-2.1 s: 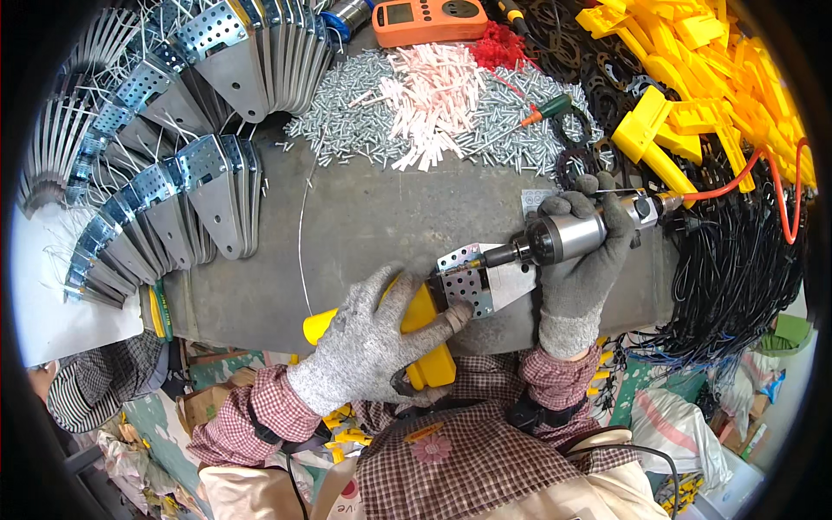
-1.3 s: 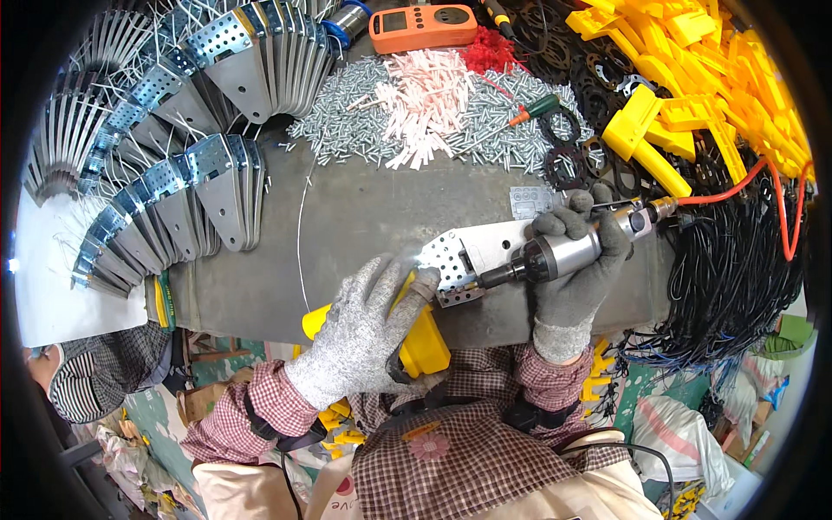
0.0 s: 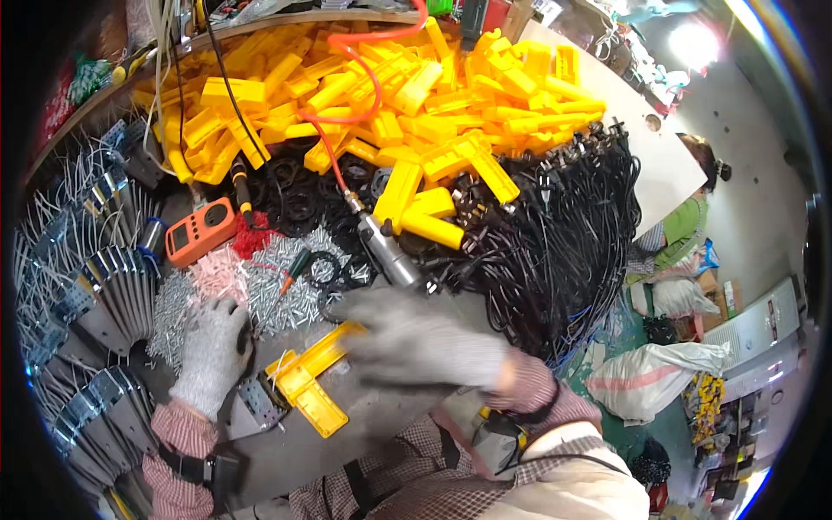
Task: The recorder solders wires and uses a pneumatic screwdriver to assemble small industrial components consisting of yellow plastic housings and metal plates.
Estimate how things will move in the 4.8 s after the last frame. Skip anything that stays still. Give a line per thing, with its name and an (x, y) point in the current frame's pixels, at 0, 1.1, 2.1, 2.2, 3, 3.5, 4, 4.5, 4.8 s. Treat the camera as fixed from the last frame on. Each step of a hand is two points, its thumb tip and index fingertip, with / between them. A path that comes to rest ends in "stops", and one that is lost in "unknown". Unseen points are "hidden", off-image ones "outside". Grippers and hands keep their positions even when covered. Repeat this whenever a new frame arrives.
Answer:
yellow plastic housing with metal plate: (296, 378) (284, 433) stops
black power cord: hidden (339, 270) (329, 300) (329, 299) (328, 299) (340, 299) (342, 308) (340, 307) (347, 308)
small pale pink insulating sleeve: hidden hidden (249, 372) (248, 369) (283, 392) (268, 338) (274, 386) (270, 388) (276, 401)
left hand: (240, 337)/(239, 317) (238, 432)/(241, 424) (244, 374)/(239, 359) (242, 374)/(238, 358) (248, 381)/(251, 367) (200, 335)/(195, 323) (221, 370)/(222, 358) (233, 373)/(237, 365) (229, 368)/(229, 357)
right hand: (372, 362)/(352, 341) (375, 238)/(352, 209) (272, 364)/(266, 349) (271, 365)/(267, 349) (277, 381)/(275, 370) (285, 345)/(270, 330) (278, 367)/(276, 351) (278, 373)/(274, 356) (285, 380)/(277, 370)

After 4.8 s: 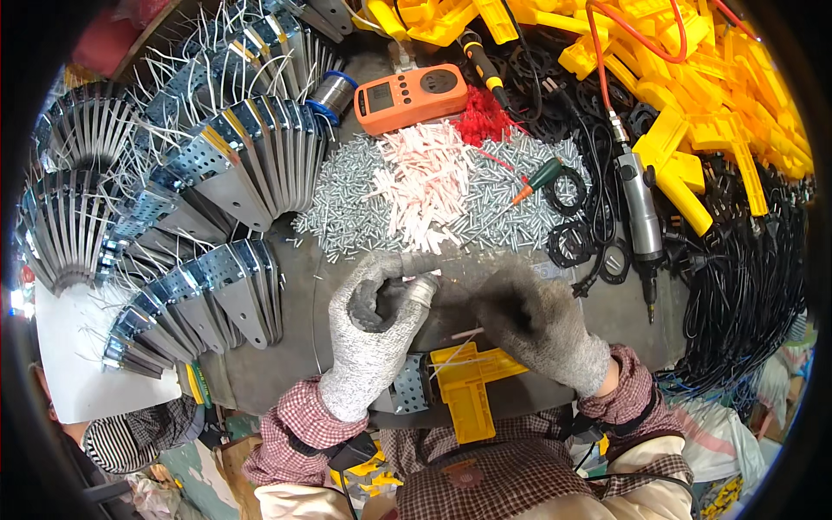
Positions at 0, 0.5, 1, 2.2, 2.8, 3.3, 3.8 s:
black power cord: (598, 256) (602, 256) (603, 260) (613, 254) (599, 236) (601, 246) (588, 282)
small pale pink insulating sleeve: (424, 276) (436, 283) (447, 289) hidden hidden hidden hidden
small red indicator light with wires: hidden hidden hidden hidden (493, 321) (494, 291) (462, 353)
left hand: (428, 281)/(431, 266) (433, 287)/(436, 271) (440, 301)/(443, 285) (478, 178)/(506, 151) (463, 362)/(493, 349) (478, 312)/(475, 297) (457, 380)/(456, 367)
right hand: (487, 311)/(485, 297) (487, 310)/(479, 289) (489, 303)/(481, 293) (495, 316)/(495, 283) (520, 262)/(508, 266) (500, 294)/(494, 276) (488, 355)/(471, 332)

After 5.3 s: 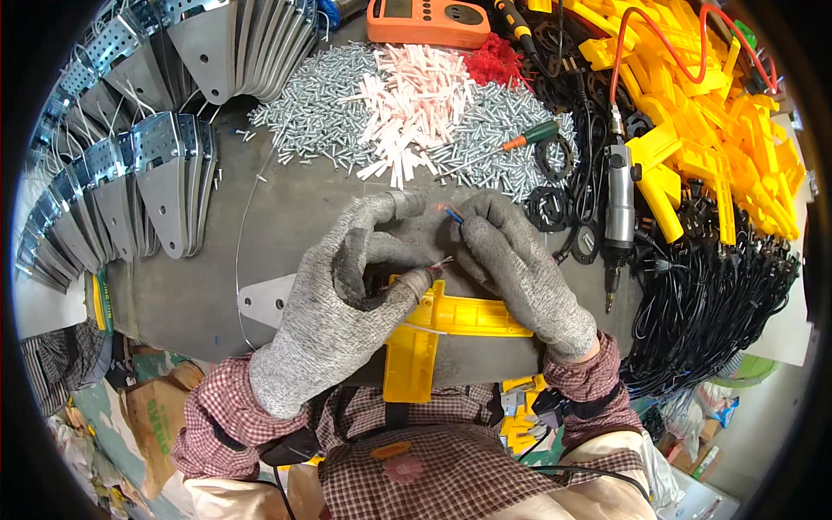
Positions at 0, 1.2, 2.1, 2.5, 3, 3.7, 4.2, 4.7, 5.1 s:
yellow plastic housing with metal plate: (419, 313) (419, 313) (419, 313) (419, 313) (419, 313) (419, 313) (420, 295) (417, 305) (417, 305)
black power cord: (569, 244) (568, 242) (565, 249) (575, 259) (578, 261) (569, 259) (596, 243) (582, 246) (572, 247)
small pale pink insulating sleeve: hidden hidden hidden hidden hidden hidden hidden (436, 254) (487, 294)
small red indicator light with wires: (435, 266) hidden hidden (390, 284) (392, 275) (389, 239) (415, 279) (441, 299) (446, 290)
left hand: (421, 283)/(417, 251) (431, 312)/(433, 295) (428, 292)/(442, 261) (414, 285)/(428, 241) (408, 287)/(431, 241) (342, 308)/(387, 296) (396, 349)/(421, 327) (412, 309)/(418, 276) (424, 303)/(417, 265)
right hand: (458, 246)/(447, 241) (447, 280)/(444, 265) (438, 307)/(443, 258) (448, 301)/(440, 265) (456, 303)/(441, 272) (438, 254)/(433, 254) (475, 271)/(467, 240) (494, 266)/(481, 249) (453, 287)/(441, 257)

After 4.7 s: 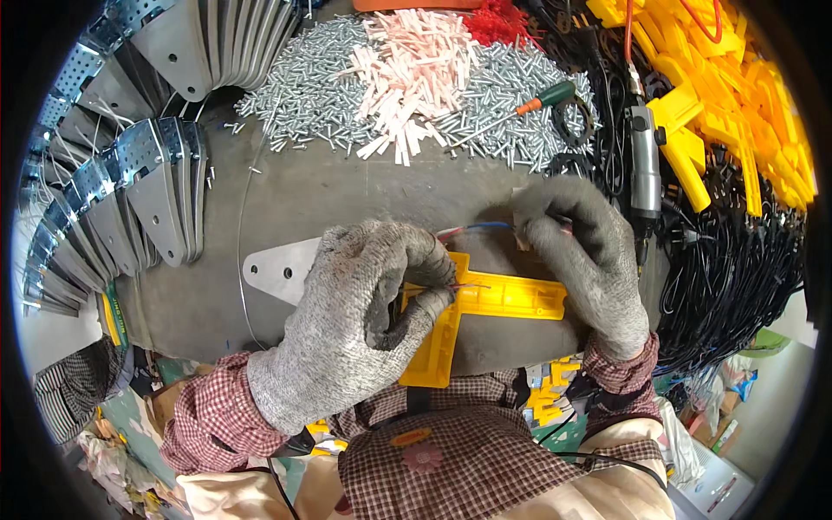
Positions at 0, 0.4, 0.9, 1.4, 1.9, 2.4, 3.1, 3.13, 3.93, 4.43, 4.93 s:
black power cord: (606, 217) (597, 220) (598, 219) (589, 228) (583, 231) (591, 228) (555, 266) stops
small pale pink insulating sleeve: (449, 234) (507, 278) stops
black and yellow soldering iron: outside outside outside outside outside outside outside outside (655, 76) (566, 124) (567, 123)
thin silver solder wire: (239, 234) (239, 234) (239, 234) (239, 234) (239, 234) (239, 234) (240, 210) (242, 208) (241, 195) (260, 183) (264, 186)
left hand: (426, 297)/(429, 263) (439, 291)/(428, 251) (433, 286)/(437, 264) (431, 295)/(436, 268) (414, 295)/(443, 260) (418, 265)/(425, 244) (269, 364)/(288, 342) (272, 363)/(291, 342) (378, 244)/(395, 180) (415, 227)/(459, 177) (425, 239)/(458, 201)
right hand: (514, 245)/(498, 227) (470, 270)/(454, 237) (475, 281)/(473, 257) (462, 285)/(445, 249) (449, 298)/(446, 256) (463, 279)/(442, 242) (522, 13)/outside outside (672, 35)/(646, 40) (586, 65)/(559, 90) (588, 66)/(560, 90)

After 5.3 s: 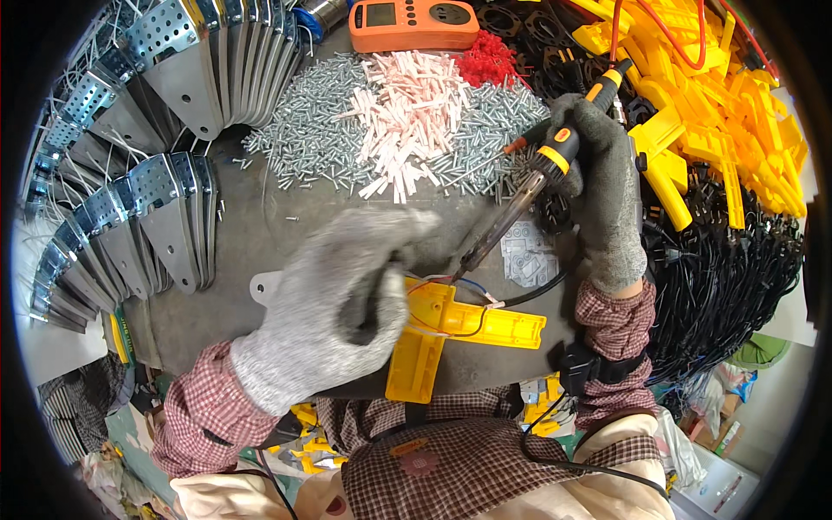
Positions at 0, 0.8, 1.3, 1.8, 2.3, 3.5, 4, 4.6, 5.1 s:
yellow plastic housing with metal plate: (426, 316) (426, 316) (426, 316) (426, 316) (426, 316) (435, 315) (391, 283) (408, 281) (412, 277)
black power cord: (541, 290) (541, 290) (541, 290) (541, 290) (591, 221) (581, 261) (579, 239) stops
small pale pink insulating sleeve: hidden hidden hidden hidden hidden (455, 307) (433, 316) stops
small pale pink insulating sleeve: (495, 304) (495, 304) (495, 304) (495, 304) hidden (437, 253) (421, 238) stops
black and yellow soldering iron: (554, 159) (534, 192) (533, 190) (621, 64) (511, 17) stops
thin silver solder wire: (265, 208) hidden hidden hidden (237, 223) stops
green and orange hand screwdriver: (523, 140) (523, 140) (523, 140) (523, 140) (523, 140) (523, 140) (515, 140) (567, 299) (504, 280)
left hand: (389, 274)/(423, 234) (412, 337)/(453, 300) (412, 336)/(451, 303) (339, 334)/(358, 297) (487, 295)/(489, 271) (413, 327)/(431, 298) (385, 349)/(396, 313) (432, 357)/(419, 307) (431, 351)/(421, 303)
right hand: (577, 107)/(551, 126) (549, 120)/(526, 141) (545, 124)/(521, 146) (638, 87)/(632, 69) (552, 269)/(535, 251) (451, 260)/(465, 250) (542, 139)/(523, 110) (475, 306)/(486, 278) (433, 299)/(435, 260)

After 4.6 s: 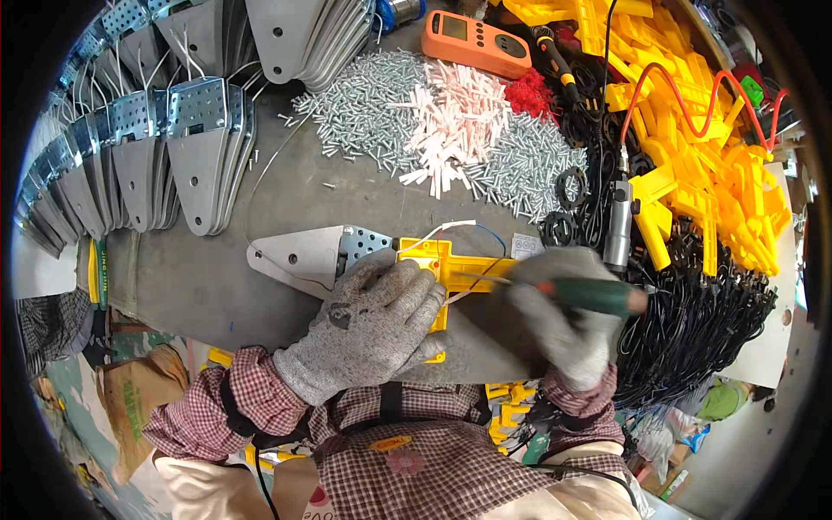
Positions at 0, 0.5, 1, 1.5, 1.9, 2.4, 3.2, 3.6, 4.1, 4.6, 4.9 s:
yellow plastic housing with metal plate: (426, 269) (431, 266) (421, 297) (436, 278) (425, 270) (409, 267) (404, 268) (396, 276) (400, 268) (408, 270) (402, 264)
black power cord: (582, 234) (582, 234) (582, 234) (607, 228) (534, 287) (511, 285) (546, 283) stops
green and orange hand screwdriver: (582, 294) (523, 277) (548, 183) (561, 115) stops
left hand: (433, 347)/(430, 296) (435, 340)/(434, 292) (610, 246)/(638, 143) (498, 278)/(488, 207) (434, 292)/(448, 263) (403, 318)/(423, 290) (424, 366)/(417, 311) (426, 371)/(422, 318) (431, 371)/(420, 319) (432, 367)/(418, 324) (433, 358)/(417, 317)
right hand: (501, 294)/(516, 270) (460, 284)/(467, 250) (479, 230)/(480, 194) (568, 275)/(570, 255) (554, 302)/(551, 273) (525, 303)/(522, 277) (649, 50)/(638, 36) (637, 48)/(628, 41) (703, 144)/(703, 113) (701, 156)/(697, 140) (676, 149)/(690, 135)

